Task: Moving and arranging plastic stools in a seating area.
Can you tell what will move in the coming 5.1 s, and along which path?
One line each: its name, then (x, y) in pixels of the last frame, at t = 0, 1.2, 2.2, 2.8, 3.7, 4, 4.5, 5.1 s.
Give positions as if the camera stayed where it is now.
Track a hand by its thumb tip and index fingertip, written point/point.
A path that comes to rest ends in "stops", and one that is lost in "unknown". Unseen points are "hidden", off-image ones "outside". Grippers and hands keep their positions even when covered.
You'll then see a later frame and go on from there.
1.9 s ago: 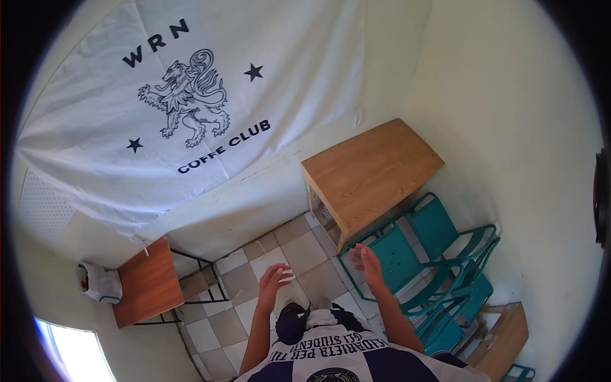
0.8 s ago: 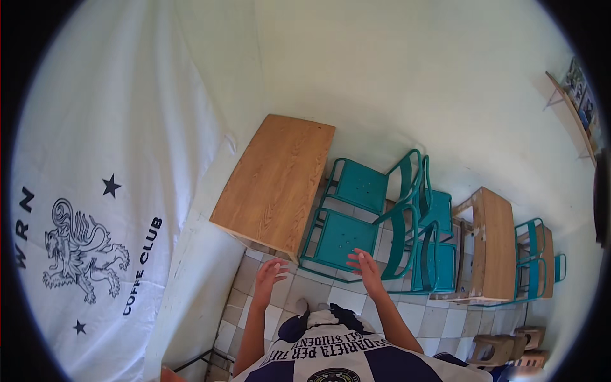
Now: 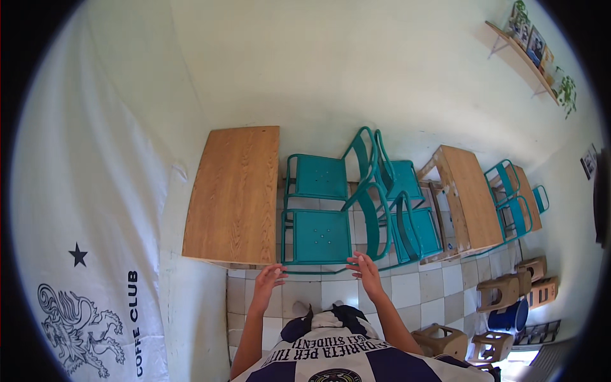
left hand: (276, 270)/(281, 266) (406, 257)/(407, 256) (455, 235)/(454, 237) (463, 236)/(462, 238) (499, 262)/(497, 265) (504, 268)/(502, 270) (500, 266)/(499, 268) (510, 249)/(508, 251)
right hand: (362, 258)/(354, 253) (452, 274)/(443, 271) (484, 286)/(478, 282) (488, 286)/(482, 283) (500, 310)/(496, 307) (506, 312)/(502, 309) (512, 310)/(509, 308) (528, 287)/(524, 286)

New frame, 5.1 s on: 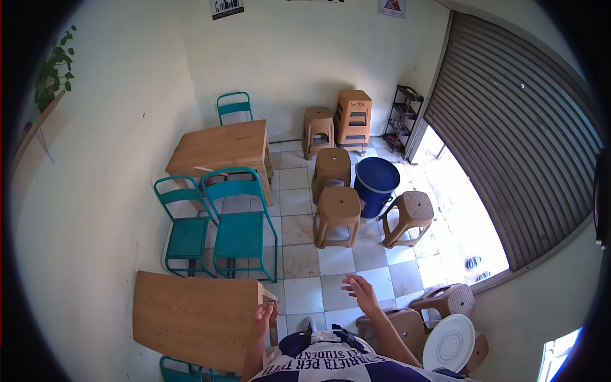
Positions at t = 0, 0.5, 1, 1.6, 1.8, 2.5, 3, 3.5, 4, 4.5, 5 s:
left hand: (269, 306)/(273, 304) (261, 271)/(266, 269) (273, 223)/(277, 224) (280, 191)/(283, 192) (277, 177)/(279, 178) (255, 147)/(258, 149) (274, 125)/(276, 128) (287, 113)/(289, 116) (290, 100)/(292, 103) (291, 90)/(293, 92) (298, 95)/(300, 97)
right hand: (352, 280)/(346, 277) (343, 249)/(341, 244) (353, 206)/(352, 203) (329, 183)/(329, 177) (325, 175)/(324, 171) (308, 144)/(308, 144) (312, 125)/(310, 126) (321, 111)/(320, 113) (320, 106)/(319, 108) (321, 97)/(321, 100) (326, 99)/(326, 102)

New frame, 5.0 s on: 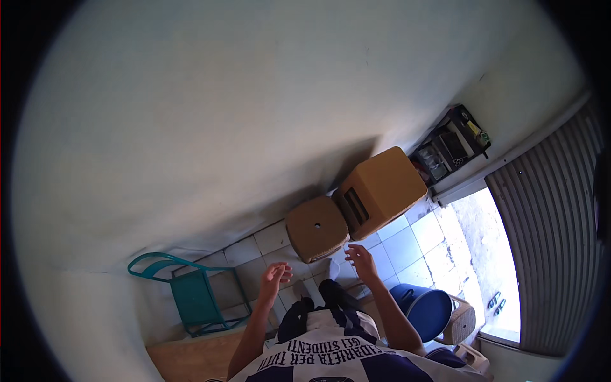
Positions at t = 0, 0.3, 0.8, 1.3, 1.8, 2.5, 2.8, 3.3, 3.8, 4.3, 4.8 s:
brown woven-top plastic stool: (317, 228) (317, 228) (317, 228) (316, 227) (311, 229) (312, 235) (325, 241) (402, 280) (452, 286) (467, 292) (484, 264)
left hand: (283, 267)/(287, 264) (300, 259)/(302, 259) (306, 253)/(305, 256) (297, 232)/(294, 242) (288, 236)/(286, 247) (247, 246)/(265, 238) (248, 240)/(271, 229) (326, 242)/(341, 232) (398, 240)/(401, 234) (429, 248)/(426, 238) (449, 232)/(448, 220)
right hand: (350, 250)/(348, 247) (342, 237)/(342, 234) (345, 229)/(351, 224) (332, 218)/(338, 218) (331, 215)/(334, 219) (369, 223)/(359, 222) (385, 262)/(381, 238) (437, 317)/(436, 294) (463, 327)/(463, 306) (464, 334)/(469, 316) (481, 303)/(483, 295)

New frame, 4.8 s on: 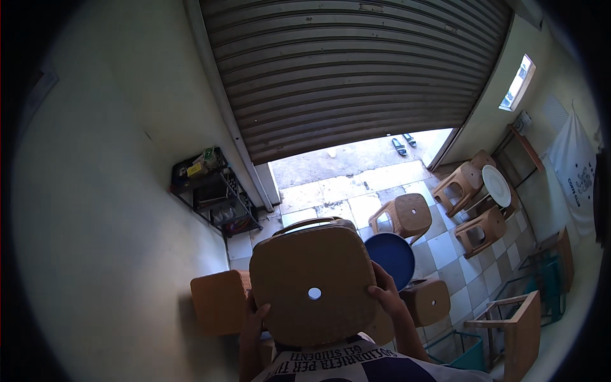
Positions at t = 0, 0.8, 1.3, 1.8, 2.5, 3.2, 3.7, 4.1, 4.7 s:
brown woven-top plastic stool: (314, 287) (302, 213) (320, 210) (328, 223) (331, 229) (332, 229) (333, 226) (338, 227) (338, 227)
left hand: (268, 307)/(260, 289) (262, 221)/(261, 212) (294, 211)/(292, 213) (309, 220)/(306, 225) (314, 233)/(310, 238) (315, 235)/(310, 240) (316, 238)/(305, 240) (295, 246)/(290, 245) (303, 216)/(304, 217)
right hand: (369, 291)/(367, 261) (342, 213)/(347, 211) (347, 206)/(349, 212) (348, 217)/(353, 225) (349, 220)/(354, 226) (348, 219)/(355, 226) (348, 218)/(356, 216) (345, 240)/(349, 242) (376, 242)/(377, 246)

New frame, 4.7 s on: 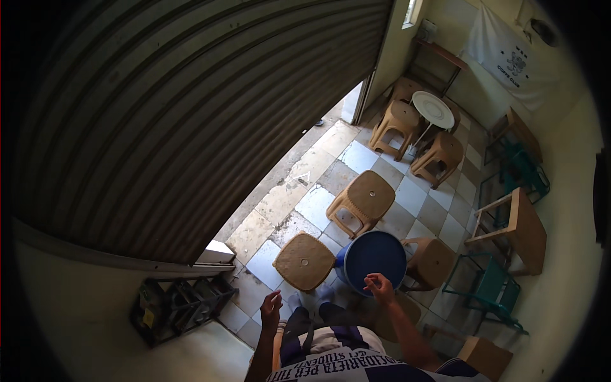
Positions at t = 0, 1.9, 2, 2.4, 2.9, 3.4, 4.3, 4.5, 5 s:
left hand: (277, 298)/(278, 293) (394, 330)/(390, 327) (398, 332)/(394, 329) (420, 347)/(415, 345) (436, 343)/(431, 341) (447, 356)/(443, 353) outside outside outside
right hand: (366, 279)/(367, 276) outside outside outside outside outside outside outside outside

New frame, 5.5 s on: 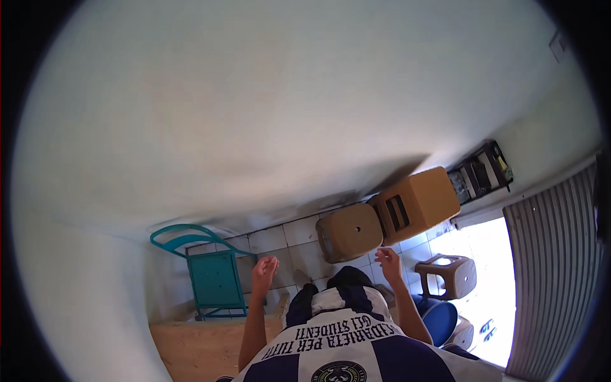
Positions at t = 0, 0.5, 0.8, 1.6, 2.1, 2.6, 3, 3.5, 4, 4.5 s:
brown plastic stool: (353, 231) (353, 231) (353, 231) (350, 237) (353, 240) (354, 244) (362, 245) (383, 241) (393, 253) (418, 290)
left hand: (273, 260)/(275, 259) (306, 267)/(306, 267) (326, 280)/(325, 286) (318, 234)/(321, 242) (320, 234)/(325, 240) (318, 240)/(323, 239) (321, 240)/(330, 241) (339, 225)/(344, 225) (348, 220)/(352, 223) (399, 244)/(401, 240)
right hand: (379, 251)/(377, 251) (394, 252)/(392, 251) (395, 248)/(395, 248) (377, 219)/(371, 226) (373, 226)/(374, 234) (380, 229)/(379, 235) (397, 233)/(392, 235) (419, 244)/(413, 240) (430, 270)/(429, 262) (431, 323)/(440, 319)

